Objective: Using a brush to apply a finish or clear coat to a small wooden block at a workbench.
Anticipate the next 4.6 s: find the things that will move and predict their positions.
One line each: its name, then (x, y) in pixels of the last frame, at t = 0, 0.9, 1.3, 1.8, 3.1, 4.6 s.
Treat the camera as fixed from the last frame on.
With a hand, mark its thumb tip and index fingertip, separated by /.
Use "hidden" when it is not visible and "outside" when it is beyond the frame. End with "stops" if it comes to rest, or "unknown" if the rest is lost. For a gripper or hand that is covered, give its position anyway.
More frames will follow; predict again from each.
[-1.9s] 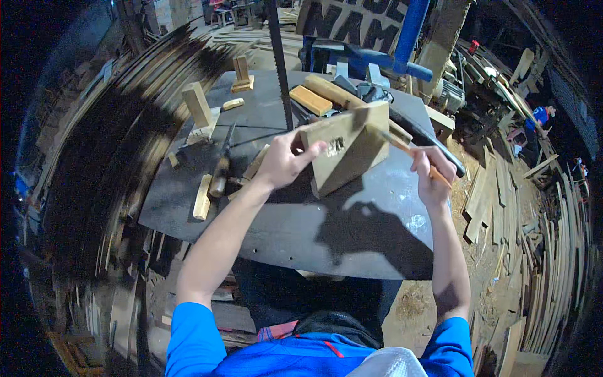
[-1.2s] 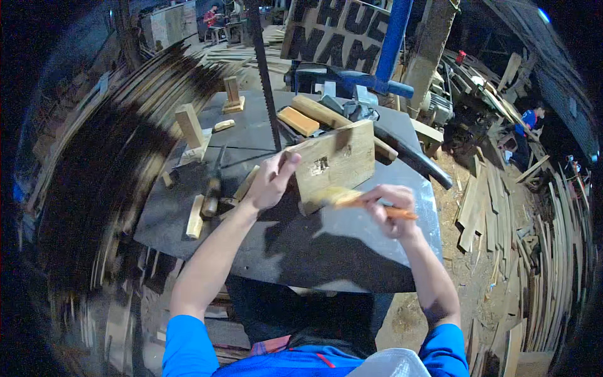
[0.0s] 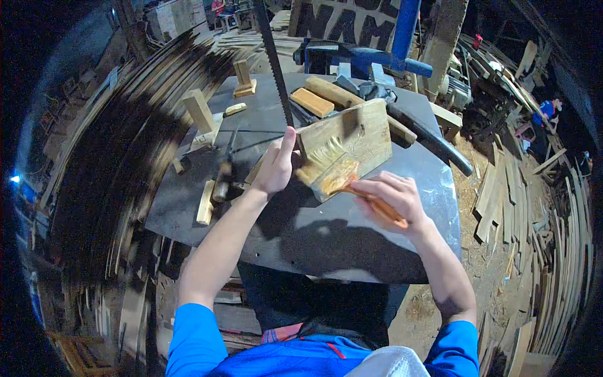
orange-handled paintbrush: (349, 185) (404, 152) (425, 147) (424, 146) (402, 153) (404, 161)
left hand: (288, 127)/(314, 136) (329, 155)/(321, 134) (334, 157)/(326, 135) (334, 154)/(325, 133) (327, 151)/(318, 130) (335, 151)/(325, 130)
right hand: (363, 196)/(360, 181) (419, 149)/(407, 149) (439, 142)/(425, 147) (431, 140)/(423, 148) (403, 152)/(409, 162) (410, 153)/(410, 156)

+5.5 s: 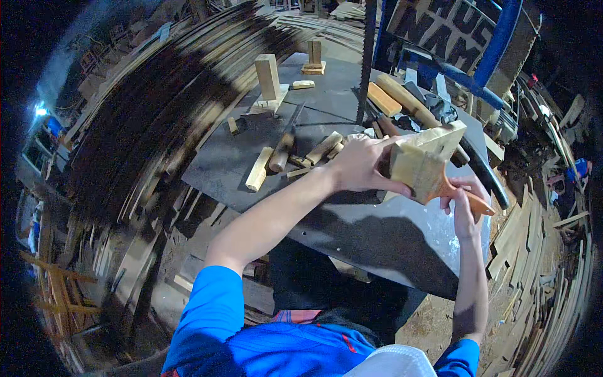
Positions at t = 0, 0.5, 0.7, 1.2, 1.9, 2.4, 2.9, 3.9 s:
orange-handled paintbrush: (441, 185) (465, 176) (503, 167) (466, 172) (489, 163) (459, 174) (469, 170) (445, 181)
left hand: (406, 198)/(408, 138) (410, 174)/(406, 142) (410, 179)/(404, 143) (413, 178)/(407, 146) (407, 175)/(395, 145) (409, 171)/(402, 141) (412, 178)/(407, 144) (405, 177)/(400, 142)
right hand: (457, 186)/(451, 182) (481, 172)/(473, 174) (516, 168)/(502, 165) (474, 176)/(476, 175) (490, 167)/(490, 170) (456, 184)/(466, 181) (473, 178)/(474, 178) (454, 187)/(459, 186)

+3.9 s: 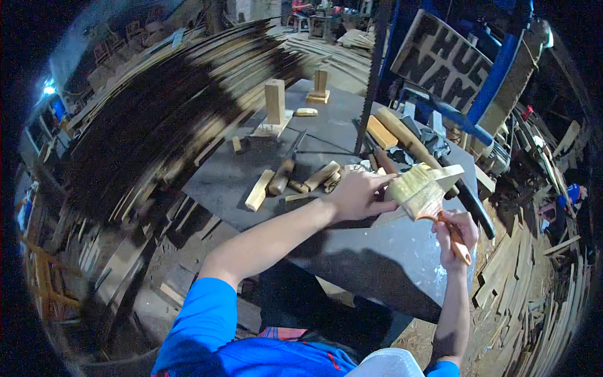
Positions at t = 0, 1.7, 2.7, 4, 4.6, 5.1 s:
orange-handled paintbrush: (433, 213) (465, 204) (453, 203) (460, 200) (401, 227) (382, 230)
left hand: (397, 208)/(394, 175) (391, 200)/(390, 180) (400, 206)/(395, 179) (402, 201)/(406, 163) (379, 170)/(401, 165) (377, 169)/(400, 167)
right hand: (442, 218)/(447, 218) (479, 195)/(464, 202) (457, 212)/(457, 201) (460, 205)/(460, 198) (406, 241)/(405, 232) (387, 244)/(384, 233)

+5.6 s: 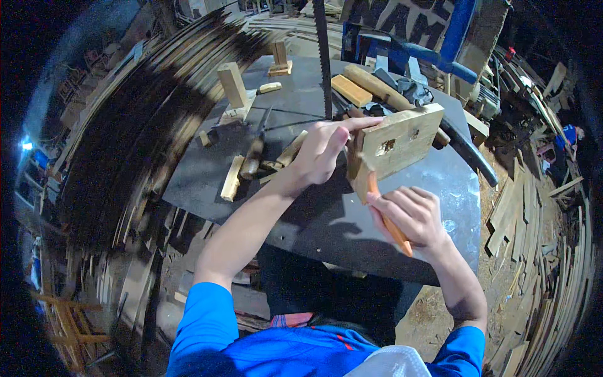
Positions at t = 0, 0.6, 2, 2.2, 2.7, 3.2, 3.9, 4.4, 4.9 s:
orange-handled paintbrush: (374, 190) (425, 164) (466, 147) (459, 156) (459, 156) (458, 148) (461, 153) stops
left hand: (345, 129)/(373, 124) (358, 142)/(372, 124) (371, 157)/(373, 128) (370, 157)/(372, 130) (368, 155)/(370, 128) (370, 152)/(369, 126) (378, 157)/(379, 129) stops
right hand: (380, 208)/(374, 196) (433, 175)/(435, 160) (489, 143)/(466, 137) (476, 144)/(459, 148) (480, 143)/(461, 150) (469, 145)/(455, 147) (474, 153)/(457, 147) stops

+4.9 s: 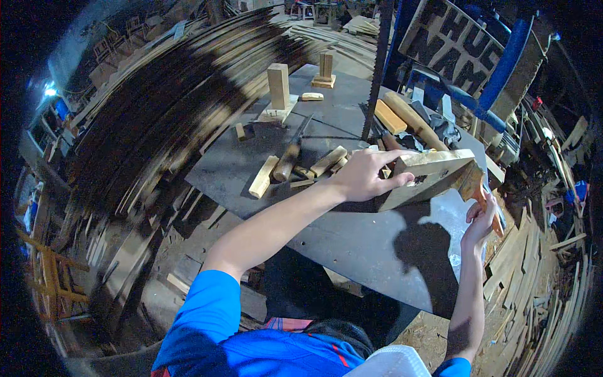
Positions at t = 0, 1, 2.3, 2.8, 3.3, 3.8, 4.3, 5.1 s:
orange-handled paintbrush: (481, 193) (448, 198) (464, 190) (427, 206) (424, 212) (455, 197) (450, 193) (416, 220)
left hand: (410, 181)/(409, 156) (402, 166)/(399, 144) (404, 172)/(403, 149) (402, 167)/(400, 143) (402, 164)/(401, 142) (407, 173)/(406, 148) (402, 166)/(405, 148) (407, 174)/(405, 149)
right hand: (491, 195)/(476, 188) (463, 194)/(447, 195) (471, 197)/(456, 195) (443, 206)/(434, 200) (435, 212)/(427, 206) (446, 212)/(440, 206) (445, 208)/(447, 197) (428, 221)/(421, 221)

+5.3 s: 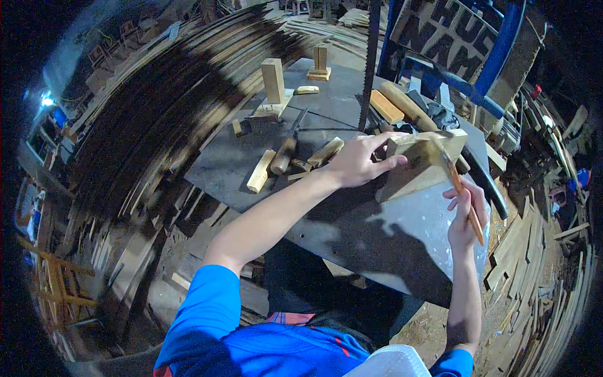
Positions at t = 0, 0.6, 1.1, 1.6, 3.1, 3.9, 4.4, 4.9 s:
orange-handled paintbrush: (457, 181) (457, 176) (462, 175) (479, 173) (452, 192) (480, 175) (457, 190) (454, 194)
right hand: (461, 191)/(455, 184) (464, 189)/(453, 183) (467, 185)/(462, 174) (478, 179)/(469, 170) (460, 186)/(449, 191) (488, 177)/(475, 169) (462, 184)/(451, 190) (467, 188)/(458, 192)

